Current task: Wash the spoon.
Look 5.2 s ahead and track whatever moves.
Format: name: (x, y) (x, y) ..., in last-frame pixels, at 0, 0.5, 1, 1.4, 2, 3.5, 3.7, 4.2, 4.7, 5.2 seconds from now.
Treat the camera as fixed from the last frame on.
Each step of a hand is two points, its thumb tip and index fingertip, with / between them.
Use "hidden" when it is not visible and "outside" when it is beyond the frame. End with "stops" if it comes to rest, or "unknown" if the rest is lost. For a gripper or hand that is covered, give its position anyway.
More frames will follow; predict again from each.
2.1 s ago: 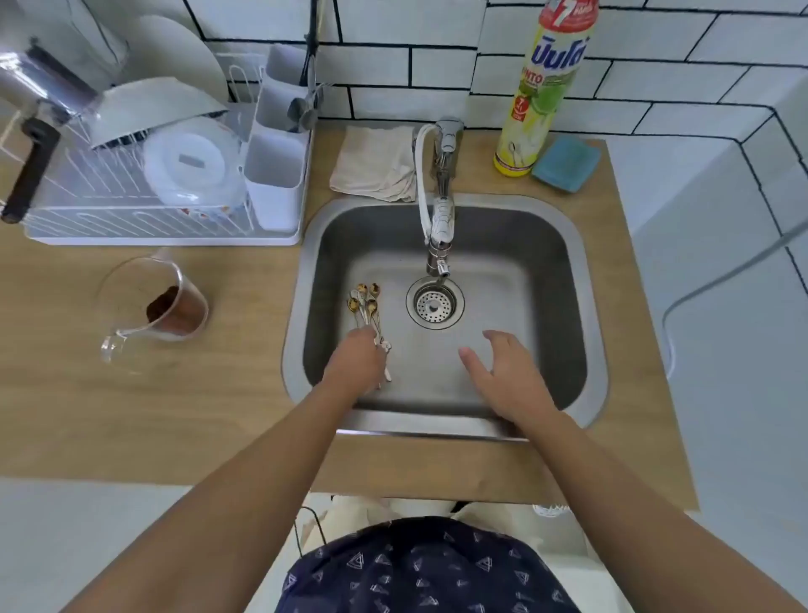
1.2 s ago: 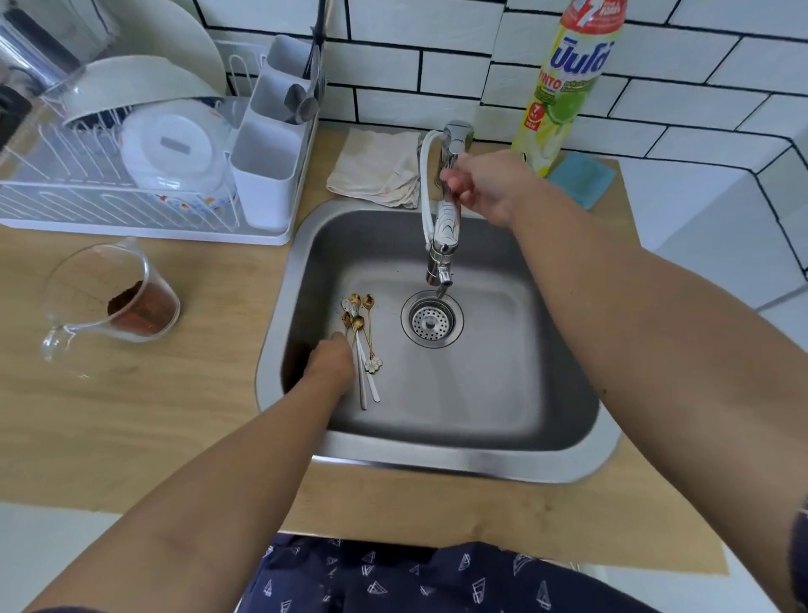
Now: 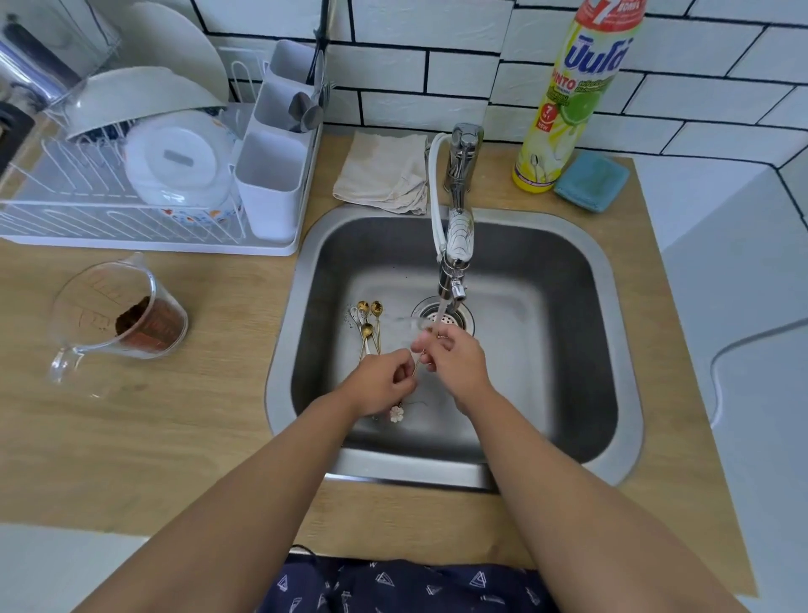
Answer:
gold spoon with flower-tipped handle: (412, 373) (415, 363) (416, 365) (408, 370) (414, 358) (411, 360) (413, 356) (436, 346) (482, 339) (480, 337)
left hand: (414, 380)/(407, 381) (423, 357)/(423, 366) (420, 357)/(419, 368) (412, 365)/(415, 379) (411, 357)/(416, 374) (405, 360)/(409, 382) (405, 362)/(409, 382) (418, 357)/(427, 365) (451, 330)/(463, 335) (445, 329)/(456, 339)
right hand: (423, 336)/(421, 336) (440, 320)/(423, 332) (434, 332)/(422, 337) (432, 324)/(423, 334) (431, 330)/(421, 328) (438, 335)/(421, 335) (429, 337)/(420, 333) (456, 326)/(451, 332) (519, 332)/(512, 330) (513, 331)/(505, 329)

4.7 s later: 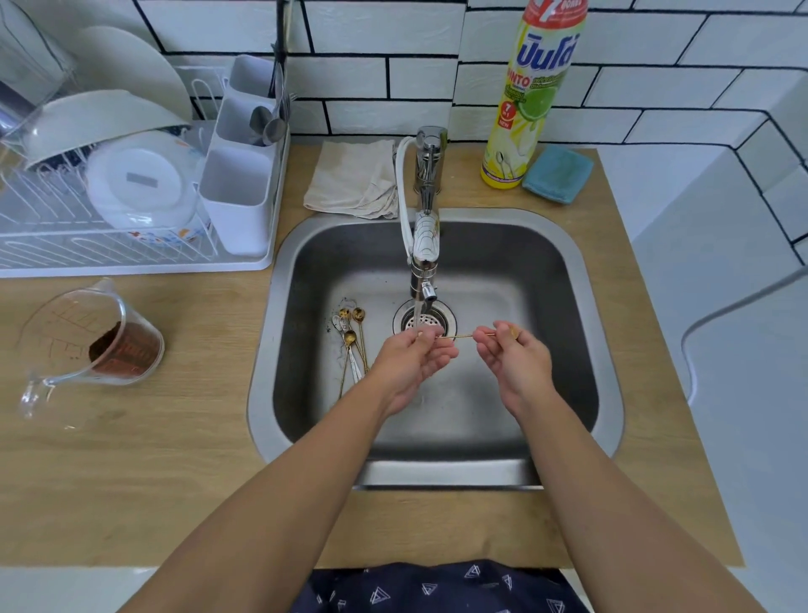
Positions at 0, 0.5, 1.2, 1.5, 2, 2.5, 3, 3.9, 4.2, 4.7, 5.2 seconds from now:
gold spoon with flower-tipped handle: (462, 336) (460, 335) (460, 334) (456, 333) (467, 334) (456, 331) (416, 332) (402, 349) (405, 346) (414, 342) (414, 342)
left hand: (431, 331)/(444, 335) (425, 330)/(436, 338) (428, 333)/(439, 347) (438, 322)/(435, 338) (429, 336)/(445, 338) (421, 337)/(433, 345) (386, 337)/(396, 349) (392, 357)/(393, 361) (390, 354)/(389, 357) (397, 361)/(398, 363) (393, 367)/(392, 366)
right hand: (498, 326)/(491, 326) (492, 326)/(484, 325) (477, 316)/(473, 321) (475, 320)/(472, 327) (489, 319)/(482, 325) (477, 312)/(471, 317) (425, 322)/(427, 324) (395, 344)/(394, 347) (402, 337)/(398, 344) (412, 331)/(405, 333) (418, 326)/(410, 336)

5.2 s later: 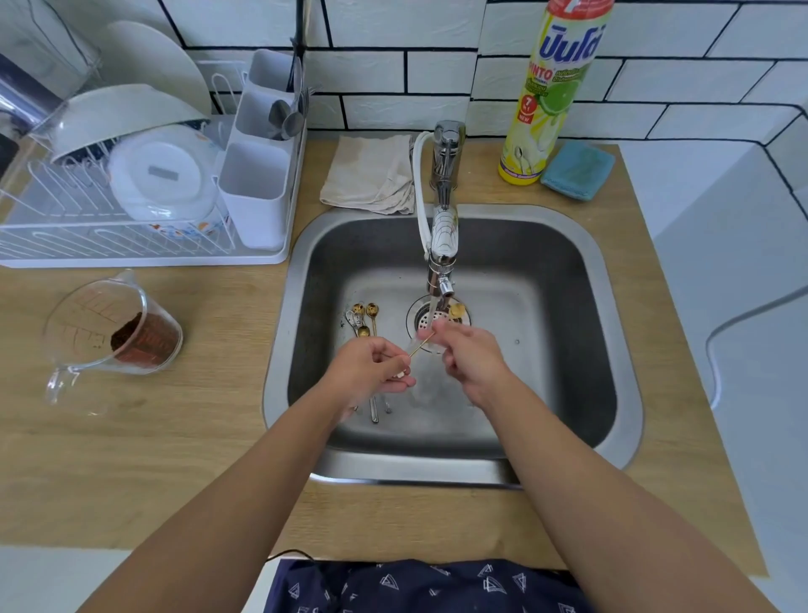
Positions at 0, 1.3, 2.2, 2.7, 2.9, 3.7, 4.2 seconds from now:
gold spoon with flower-tipped handle: (428, 339) (402, 371) (399, 363) (398, 354) (405, 354) (468, 326) (477, 320)
left hand: (407, 363)/(406, 363) (386, 404)/(390, 405) (384, 382)/(390, 398) (397, 339)/(370, 386) (404, 347)/(381, 387) (436, 331)/(443, 331) (441, 325)/(452, 329)
right hand: (432, 323)/(424, 332) (426, 334)/(417, 329) (432, 323)/(418, 331) (417, 328)/(410, 318) (420, 319)/(415, 329) (496, 320)/(494, 318) (480, 318)/(477, 314)

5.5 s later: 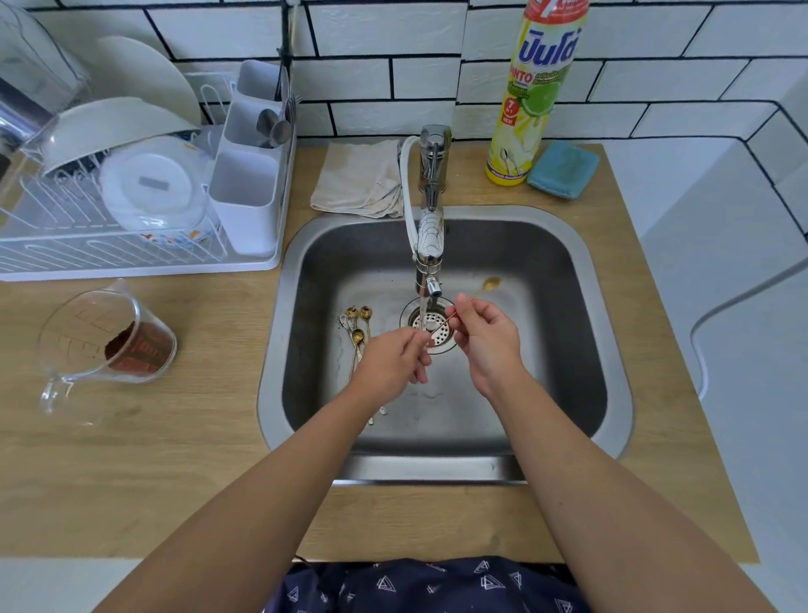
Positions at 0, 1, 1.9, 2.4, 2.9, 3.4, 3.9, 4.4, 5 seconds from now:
gold spoon with flower-tipped handle: (456, 312) (471, 330) (446, 337) stops
gold spoon with flower-tipped handle: (355, 356) (353, 363) (403, 370) (405, 365) (402, 363) (397, 372) (399, 369) (400, 370) (397, 360)
left hand: (427, 335)/(433, 349) (352, 356)/(345, 351) (410, 344)/(418, 350) (414, 340)/(425, 346) (409, 347)/(402, 347) (411, 344)/(419, 363) (409, 343)/(416, 355) (412, 345)/(419, 355) (405, 338)/(414, 351)
right hand: (457, 298)/(453, 305) (470, 303)/(449, 306) (423, 319)/(416, 325) (423, 319)/(416, 321) (430, 320)/(419, 319) (425, 317)/(414, 326) (414, 326)/(407, 323) (415, 324)/(408, 325) (412, 322)/(413, 318)

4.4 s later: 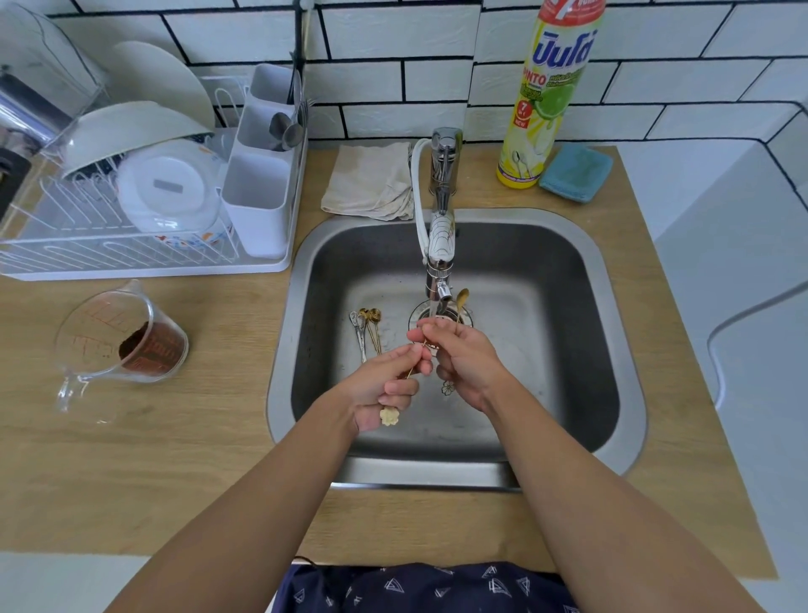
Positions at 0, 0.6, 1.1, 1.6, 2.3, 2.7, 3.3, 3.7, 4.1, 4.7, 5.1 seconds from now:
gold spoon with flower-tipped handle: (456, 343) (458, 338) (453, 342) (490, 331) (497, 341) (492, 343) (497, 337) (497, 341) (494, 340) stops
gold spoon with flower-tipped handle: (409, 374) (406, 363) (404, 369) (433, 341) (463, 321) (459, 325) (464, 321) (465, 324) (464, 321) stops
left hand: (421, 349)/(428, 359) (414, 342)/(423, 355) (415, 345)/(423, 362) (422, 344)/(433, 347) (434, 318)/(445, 331) (424, 311)/(440, 328) (429, 328)/(447, 329) (439, 336)/(450, 333) (438, 333)/(449, 330) (429, 324)/(442, 346) (436, 332)/(449, 341)
right hand: (425, 328)/(417, 328) (422, 326)/(423, 321) (431, 319)/(421, 328) (480, 302)/(473, 312) (471, 319)/(472, 314) (469, 320)/(465, 321) (478, 312)/(468, 319) (479, 317)/(470, 323) (479, 314)/(466, 321) (469, 306)/(466, 315) (470, 308)/(466, 318)

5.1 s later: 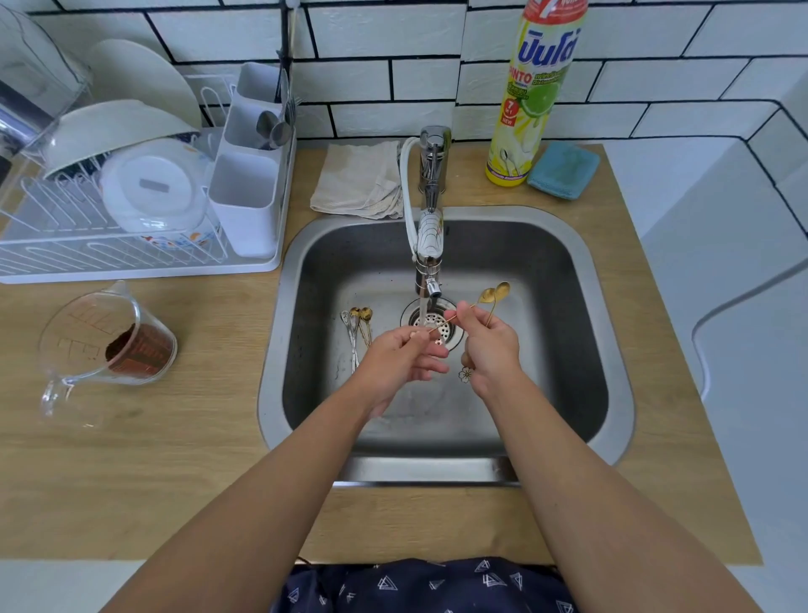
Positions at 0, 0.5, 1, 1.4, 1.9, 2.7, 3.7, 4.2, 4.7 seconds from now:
gold spoon with flower-tipped handle: (485, 331) (481, 327) (447, 345) (455, 340) (460, 335) (450, 340) (458, 339) (455, 333) (436, 334)
gold spoon with flower-tipped handle: (451, 316) (448, 315) (417, 336) (420, 332) (416, 337) (410, 339) (413, 341) (406, 361) (393, 356)
left hand: (427, 329)/(440, 338) (428, 325)/(434, 332) (410, 346)/(415, 355) (408, 348)/(413, 362) (407, 349)/(406, 359) (408, 343)/(402, 355) (401, 338)/(405, 371) (394, 367)/(392, 394) (378, 360)/(373, 385)
right hand: (461, 305)/(457, 315) (455, 302)/(449, 313) (409, 330)/(410, 335) (420, 323)/(420, 329) (424, 318)/(422, 322) (413, 324)/(411, 326) (425, 315)/(421, 324) (427, 311)/(433, 311) (422, 314)/(409, 319)

